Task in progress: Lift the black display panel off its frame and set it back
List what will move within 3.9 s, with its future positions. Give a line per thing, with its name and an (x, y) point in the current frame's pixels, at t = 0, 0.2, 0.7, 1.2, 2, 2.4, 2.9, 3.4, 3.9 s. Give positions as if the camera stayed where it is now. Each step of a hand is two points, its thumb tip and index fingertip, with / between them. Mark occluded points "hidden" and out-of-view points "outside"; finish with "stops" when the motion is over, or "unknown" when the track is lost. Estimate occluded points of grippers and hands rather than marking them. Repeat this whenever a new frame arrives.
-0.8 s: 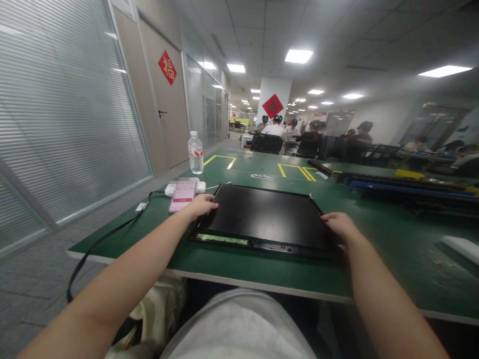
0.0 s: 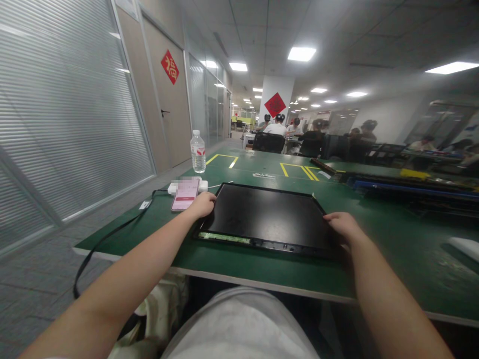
left hand: (215, 206)/(222, 205) (214, 206)/(222, 206) (213, 205)/(221, 205) (221, 209)/(223, 199) (212, 234)/(232, 206) (212, 233)/(235, 208) (217, 230)/(232, 207) (211, 209)/(225, 203) (214, 211)/(226, 205)

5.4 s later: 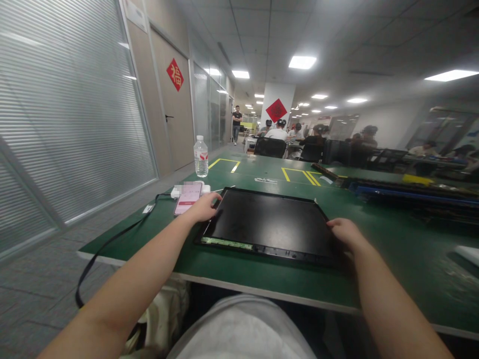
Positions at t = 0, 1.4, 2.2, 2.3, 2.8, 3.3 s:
left hand: (215, 212)/(221, 201) (212, 213)/(223, 204) (223, 202)/(220, 190) (225, 202)/(221, 190) (226, 206)/(228, 194) (229, 203)/(227, 192)

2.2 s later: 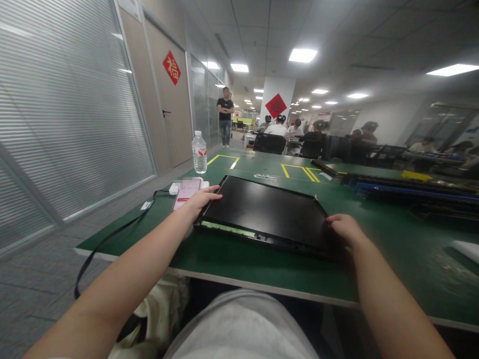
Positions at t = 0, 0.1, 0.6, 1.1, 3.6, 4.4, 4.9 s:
black display panel: (269, 208) (269, 209) (268, 209) (268, 208) hidden (344, 205) (343, 206)
left hand: (222, 198)/(219, 186) (224, 198)/(220, 187) (225, 202)/(227, 191) (228, 199)/(226, 188) (210, 209)/(222, 205) stops

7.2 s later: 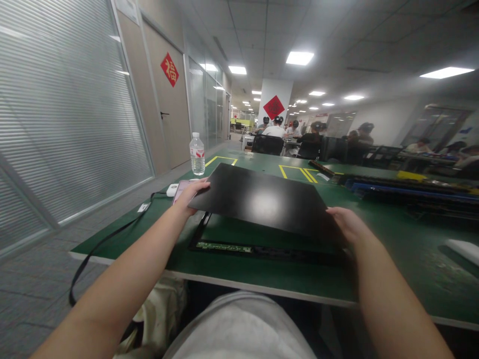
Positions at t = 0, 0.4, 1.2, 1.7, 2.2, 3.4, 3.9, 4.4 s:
black display panel: (263, 199) (263, 200) (262, 206) (262, 208) (264, 209) stops
left hand: (212, 185)/(217, 179) (214, 187)/(217, 179) (217, 194)/(217, 192) (220, 198)/(219, 195) (221, 200)/(221, 198) (223, 203)/(225, 197) (225, 201)/(226, 192) unknown

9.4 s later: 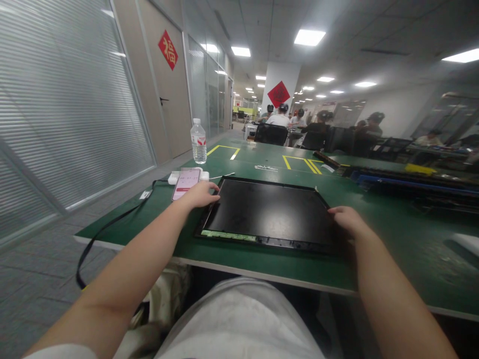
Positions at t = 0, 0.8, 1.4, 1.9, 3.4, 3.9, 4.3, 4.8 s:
left hand: (219, 197)/(219, 192) (222, 207)/(223, 197) (216, 227)/(231, 199) (215, 228)/(234, 199) (226, 226)/(238, 204) (227, 226)/(239, 206) (220, 198)/(223, 198) (215, 202)/(222, 202)

